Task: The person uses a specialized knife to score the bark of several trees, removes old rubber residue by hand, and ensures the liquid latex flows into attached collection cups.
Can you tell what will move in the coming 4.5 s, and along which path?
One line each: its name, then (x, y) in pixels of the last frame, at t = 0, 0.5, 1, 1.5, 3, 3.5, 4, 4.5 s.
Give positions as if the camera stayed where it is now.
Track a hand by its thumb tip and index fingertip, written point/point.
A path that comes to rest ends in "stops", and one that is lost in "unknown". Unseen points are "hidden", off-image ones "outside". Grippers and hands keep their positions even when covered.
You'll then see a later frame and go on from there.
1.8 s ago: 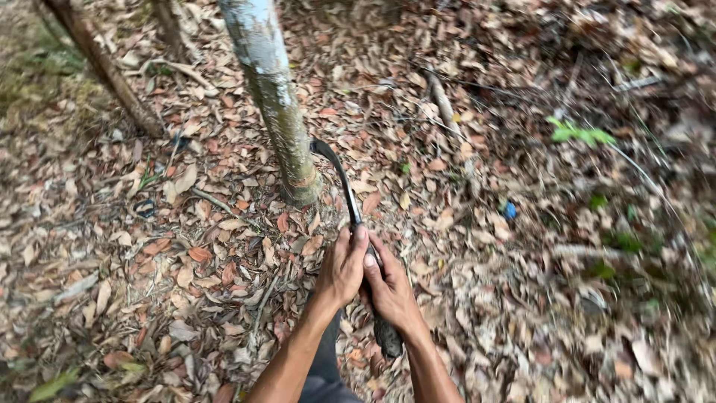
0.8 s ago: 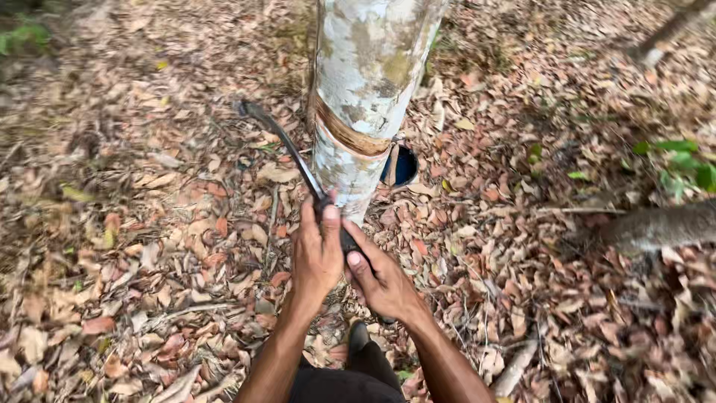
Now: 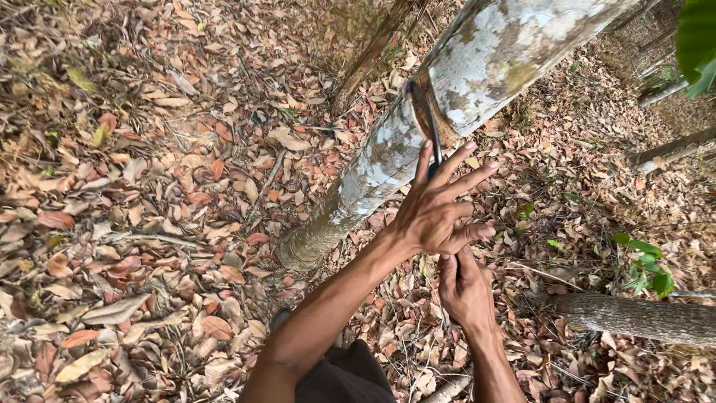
curved tapping knife: (436, 168) (444, 163) (455, 174) (448, 169) (474, 175) (497, 164) (475, 151) (480, 149)
left hand: (487, 234)/(459, 222) (497, 226)/(466, 221) (512, 248)/(487, 227) (505, 235)/(471, 224) (550, 231)/(504, 216) (575, 211)/(532, 175) (559, 176)/(510, 171) (549, 149)/(502, 152)
right hand: (448, 253)/(444, 243) (461, 250)/(459, 232) (476, 267)/(462, 263) (466, 260)/(458, 247) (511, 238)/(506, 239) (530, 203)/(525, 213) (511, 181)/(509, 185) (509, 165)/(503, 166)

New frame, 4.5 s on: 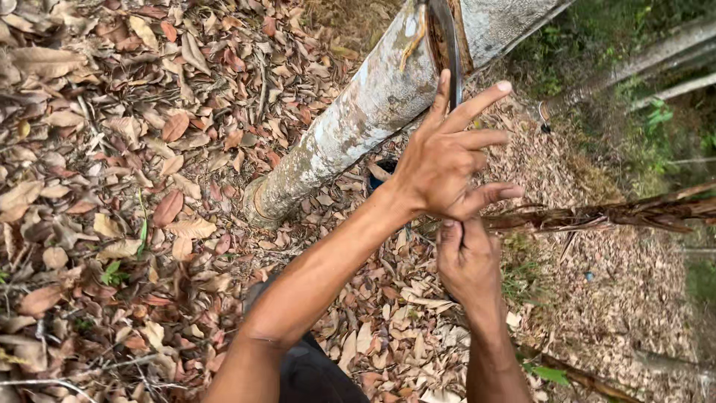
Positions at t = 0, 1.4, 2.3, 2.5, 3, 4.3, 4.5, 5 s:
curved tapping knife: (455, 103) (480, 113) (477, 102) (479, 110) (537, 134) (473, 143) (461, 136) (466, 140)
black and blue collection cup: (380, 179) (380, 179) (380, 179) (380, 179) (380, 179) (411, 179) (401, 183) (399, 187)
long dry brown leaf: (379, 172) (379, 172) (379, 172) (379, 172) (379, 172) (366, 187) (370, 160) (376, 175)
thin strip of bark and rubber: (413, 45) (413, 45) (413, 45) (413, 45) (394, 74) hidden hidden hidden
left hand: (514, 196)/(466, 180) (554, 174)/(506, 148) (547, 135)/(508, 117) (550, 133)/(511, 126) (441, 89)/(414, 91) (398, 190)/(389, 188) (389, 183)/(371, 189) (375, 190)/(367, 189)
right hand: (451, 223)/(446, 224) (496, 182)/(492, 192) (498, 147)/(499, 146) (504, 153)/(502, 153) (547, 179)/(544, 144) (454, 196)/(445, 182) (439, 182)/(433, 161) (436, 189)/(435, 168)

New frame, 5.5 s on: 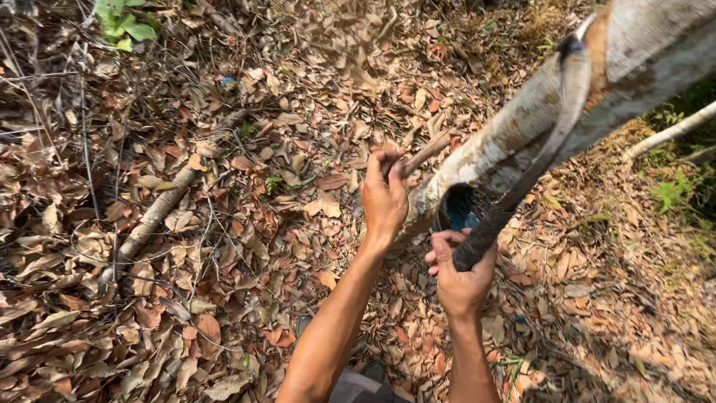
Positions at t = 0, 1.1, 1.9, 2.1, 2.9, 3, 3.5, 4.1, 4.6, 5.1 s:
curved tapping knife: (509, 204) (315, 40) outside outside outside outside outside outside outside outside
left hand: (394, 166)/(396, 156) (297, 62)/(298, 65) outside outside outside outside outside outside outside outside
right hand: (438, 240)/(462, 230) (314, 59)/(315, 62) outside outside outside outside outside outside outside outside

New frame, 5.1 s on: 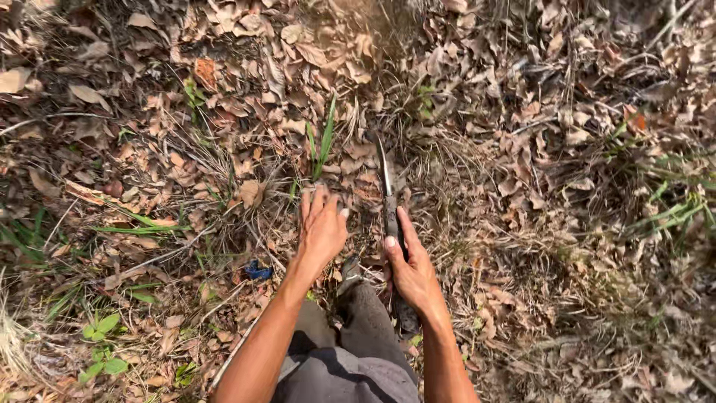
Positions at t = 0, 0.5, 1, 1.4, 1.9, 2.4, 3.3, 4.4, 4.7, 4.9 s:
curved tapping knife: (390, 204) outside outside outside hidden hidden hidden hidden hidden hidden
left hand: (342, 213)/(335, 198) (269, 6)/(270, 12) outside outside unknown
right hand: (387, 241)/(401, 210) outside outside outside unknown

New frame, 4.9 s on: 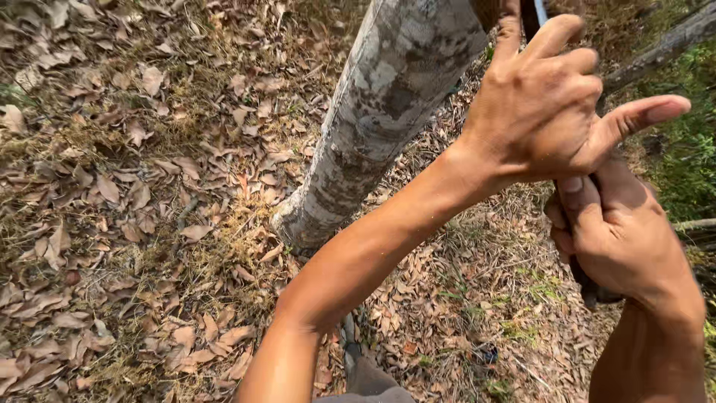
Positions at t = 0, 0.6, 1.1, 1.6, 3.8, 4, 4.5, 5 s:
curved tapping knife: (565, 146) (576, 96) (552, 83) (568, 162) (547, 105) (550, 91) (514, 77) (513, 57)
left hand: (654, 119)/(557, 111) (691, 168)/(586, 154) (644, 122)/(556, 108) (632, 115)/(551, 105) unknown
right hand: (565, 162)/(556, 173) (605, 207)/(587, 207) (570, 160)/(562, 171) (581, 153)/(555, 145) (548, 110)/(530, 102) (548, 102)/(530, 94) (539, 78)/(524, 60) (519, 64)/(498, 57)

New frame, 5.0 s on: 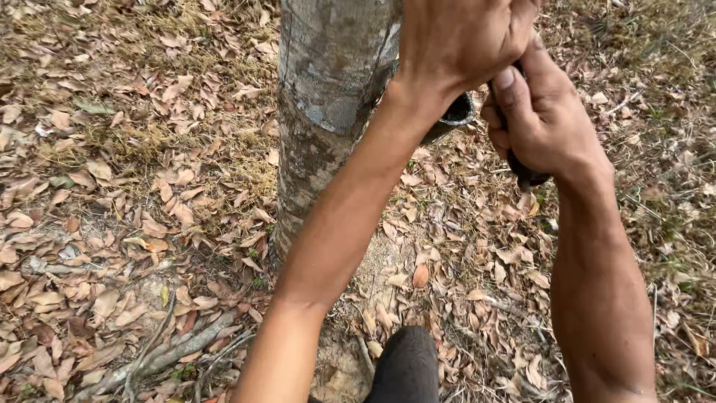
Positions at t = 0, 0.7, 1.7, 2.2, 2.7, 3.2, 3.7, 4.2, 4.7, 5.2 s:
curved tapping knife: (509, 69) (542, 52) (467, 1) (490, 16) (459, 14) (460, 3) (443, 6) (444, 7) (439, 17) (475, 20)
right hand: (500, 75)/(485, 52) (571, 75)/(545, 70) (510, 86)/(508, 107) (514, 74)/(512, 90) (506, 65)/(506, 82) (491, 59)/(488, 68) (485, 56)/(480, 67) (478, 58)/(475, 64) (474, 59)/(469, 70) (502, 46)/(495, 57)

